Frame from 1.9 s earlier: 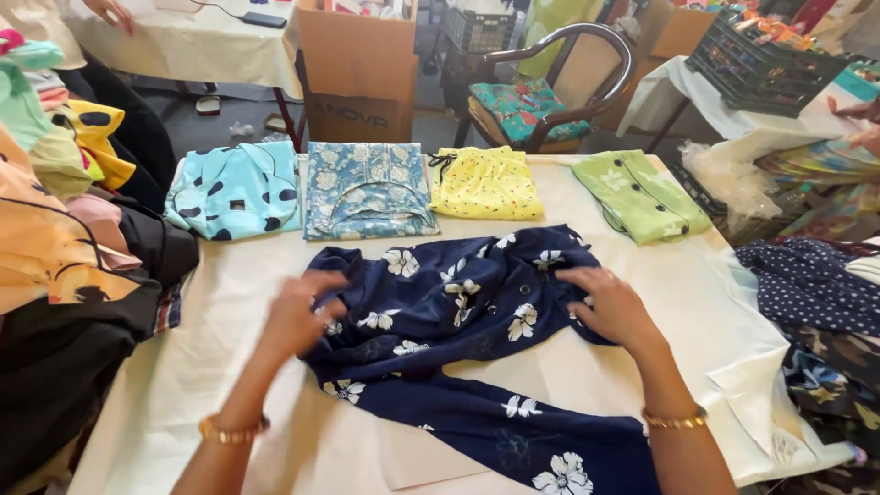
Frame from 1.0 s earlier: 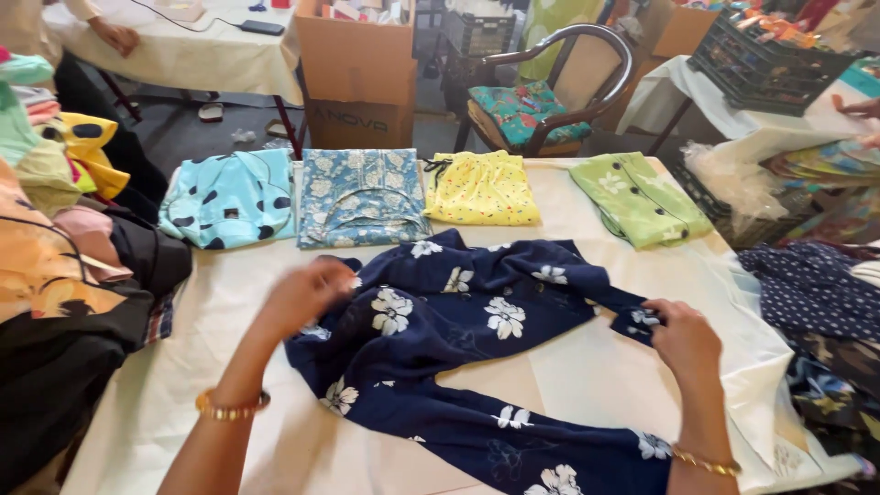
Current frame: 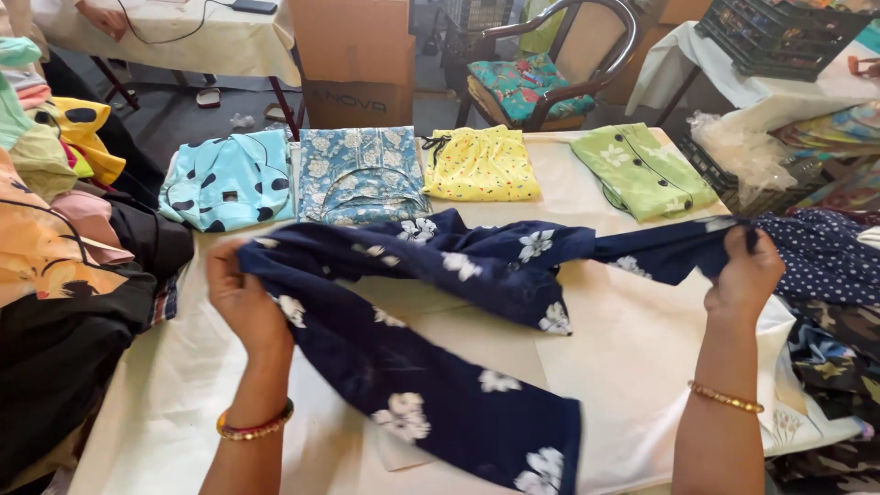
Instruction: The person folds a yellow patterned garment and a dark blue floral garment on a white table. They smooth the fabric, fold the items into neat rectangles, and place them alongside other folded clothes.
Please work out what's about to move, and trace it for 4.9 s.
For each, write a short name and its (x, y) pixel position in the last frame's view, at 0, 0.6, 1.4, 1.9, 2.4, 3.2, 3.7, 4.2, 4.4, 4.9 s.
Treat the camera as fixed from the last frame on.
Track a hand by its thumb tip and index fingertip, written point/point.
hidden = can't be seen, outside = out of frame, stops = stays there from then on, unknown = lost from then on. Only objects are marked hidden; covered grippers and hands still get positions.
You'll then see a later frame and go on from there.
dark blue floral shirt: (433, 289) (378, 347) (372, 332) (428, 309) (471, 225) (419, 265) (408, 270) (435, 307) (433, 305) (450, 305)
left hand: (264, 261)/(254, 246) (93, 251)/(89, 244) (189, 251)/(163, 257) (218, 312)/(111, 294) outside (395, 403)/(428, 357) (389, 393)/(388, 385) (346, 408)/(348, 380) (295, 383)/(276, 355) (336, 128)/(330, 115)
right hand: (735, 224)/(730, 231) (711, 181)/(764, 149) (528, 345)/(534, 346) outside/(866, 268) outside (575, 298)/(566, 263) (586, 241)/(587, 236) (651, 335)/(643, 319) (623, 320)/(617, 290) (593, 303)/(590, 284)

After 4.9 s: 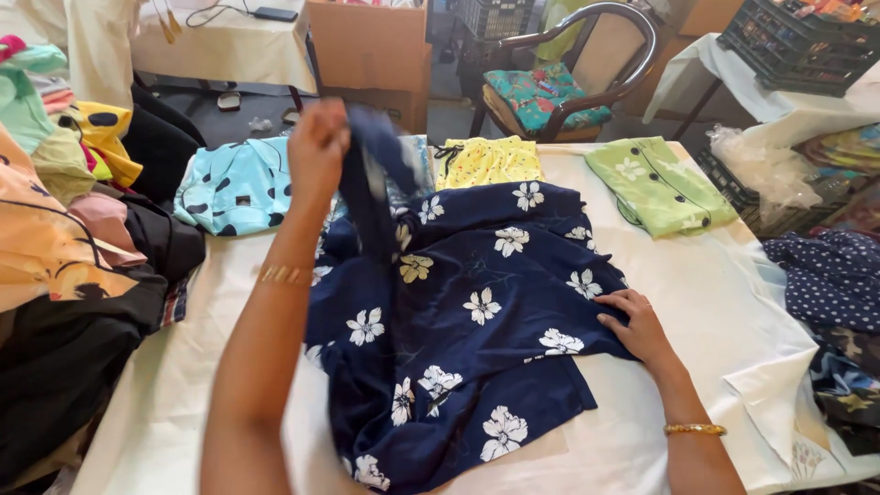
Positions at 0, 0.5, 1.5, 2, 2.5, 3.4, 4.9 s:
dark blue floral shirt: (454, 316) (448, 314) (432, 253) (430, 254) (432, 257) (435, 259) (441, 328)
left hand: (345, 137)/(340, 125) (348, 479)/(395, 428) (301, 289)/(286, 266) (321, 318)/(302, 299) (315, 322)/(299, 312) (298, 300)/(301, 290) (302, 318)/(311, 302)
right hand: (600, 319)/(597, 299) (651, 362)/(637, 324) (589, 268)/(593, 245) (590, 264)/(603, 252) (596, 220)/(599, 221) (607, 254)/(625, 228) (582, 320)/(572, 310)

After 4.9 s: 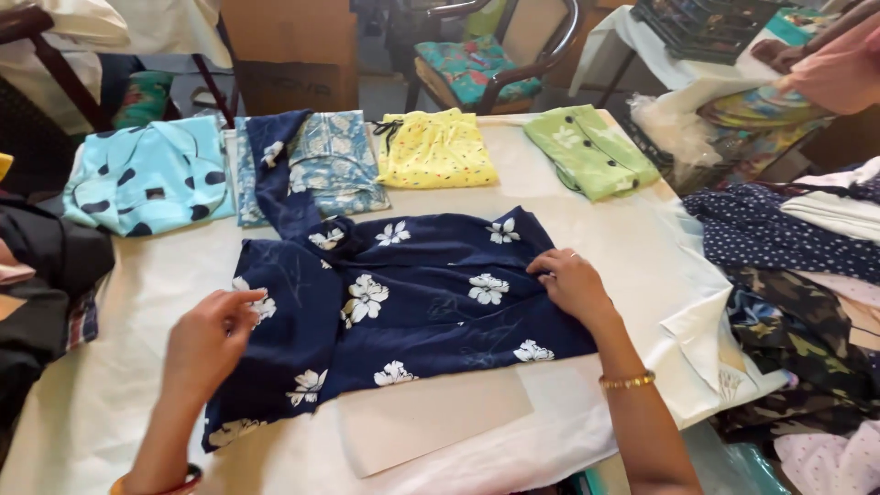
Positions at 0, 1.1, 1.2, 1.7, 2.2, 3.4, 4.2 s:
dark blue floral shirt: (406, 309) (405, 288) (403, 290) (414, 287) (413, 283) (418, 301) (413, 294)
left hand: (256, 316)/(265, 298) (260, 250)/(263, 249) (255, 252)/(258, 237) (397, 341)/(389, 321) (370, 307)/(374, 284) (326, 309)/(327, 301) (244, 396)/(254, 352)
right hand: (540, 286)/(530, 277) (496, 202)/(503, 179) (510, 215)/(506, 198) (569, 295)/(567, 286) (565, 259)/(566, 246) (358, 384)/(348, 302) (417, 242)/(402, 237)

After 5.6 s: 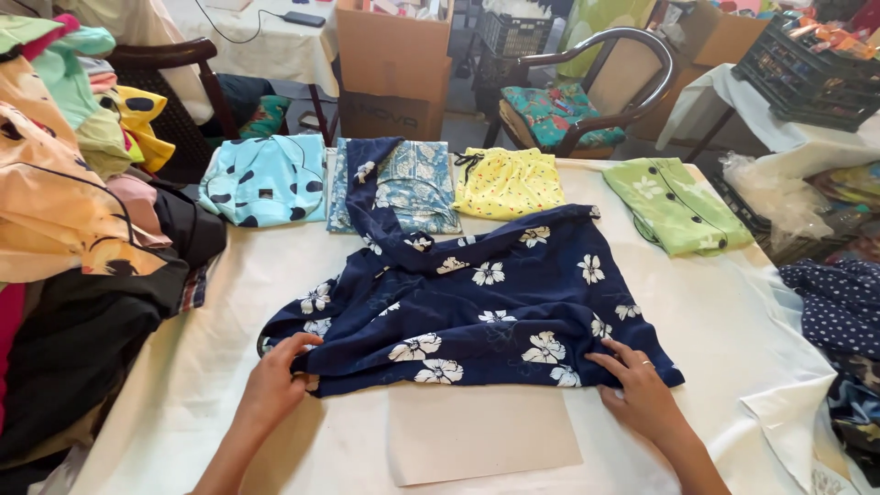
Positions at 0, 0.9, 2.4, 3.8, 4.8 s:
dark blue floral shirt: (467, 305) (475, 312) (469, 354) (457, 353) (466, 328)
left hand: (309, 378)/(314, 340) (309, 365)/(336, 329) (277, 435)/(288, 410) (360, 233)/(347, 209) (383, 174)/(354, 128)
right hand: (600, 391)/(591, 355) (642, 312)/(641, 283) (667, 458)/(645, 421) (570, 239)/(579, 225) (600, 225)/(614, 230)

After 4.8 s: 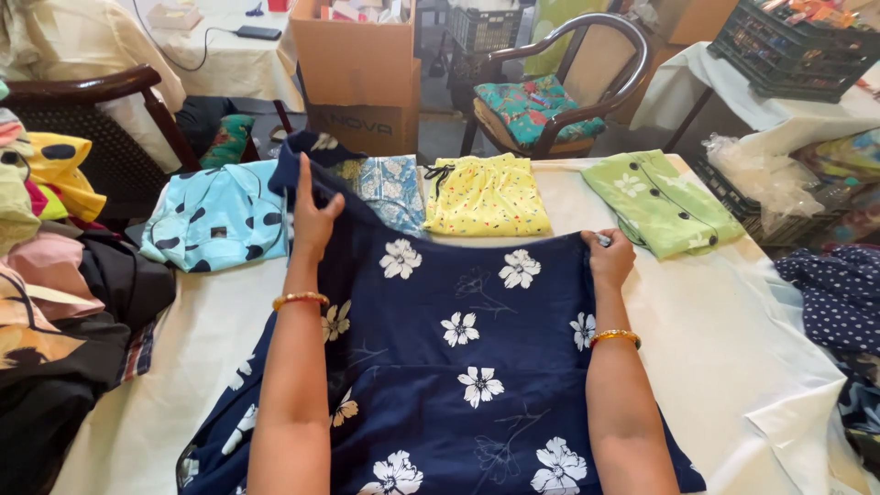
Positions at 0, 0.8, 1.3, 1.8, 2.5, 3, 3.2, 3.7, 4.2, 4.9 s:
dark blue floral shirt: (447, 357) (435, 400) (433, 413) (430, 404) (426, 401) (425, 405) (426, 407) (428, 398) (435, 388) (431, 385)
left hand: (342, 200)/(305, 154) (259, 367)/(265, 310) (290, 407)/(309, 361) (336, 335)/(330, 316) (323, 316)/(314, 310) (322, 318)/(314, 310) (322, 317)/(314, 311) (316, 313)/(307, 307) (312, 304)/(301, 295) (251, 281)/(252, 278)
right hand: (581, 232)/(596, 236) (646, 321)/(635, 308) (625, 330)/(620, 321) (594, 313)/(576, 303) (631, 300)/(629, 296) (629, 315)/(616, 301) (644, 302)/(637, 296) (589, 332)/(594, 310) (600, 313)/(608, 292) (544, 337)/(536, 304)

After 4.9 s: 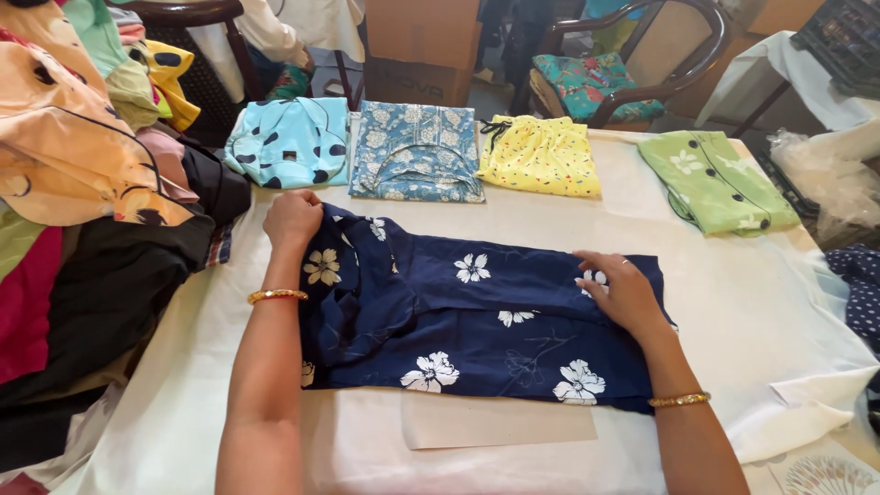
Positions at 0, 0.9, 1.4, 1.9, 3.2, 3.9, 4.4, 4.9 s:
left hand: (316, 201)/(316, 200) (349, 244)/(353, 206) (306, 224)/(316, 224) (343, 273)/(375, 255) (344, 254)/(339, 250) (339, 240)/(338, 230) (336, 234)/(335, 228) (367, 287)/(406, 251)
right hand: (581, 282)/(577, 251) (604, 284)/(606, 260) (618, 286)/(623, 256) (529, 401)/(529, 344) (762, 346)/(768, 340) (659, 280)/(677, 256) (663, 268)/(676, 252) (651, 283)/(676, 257)

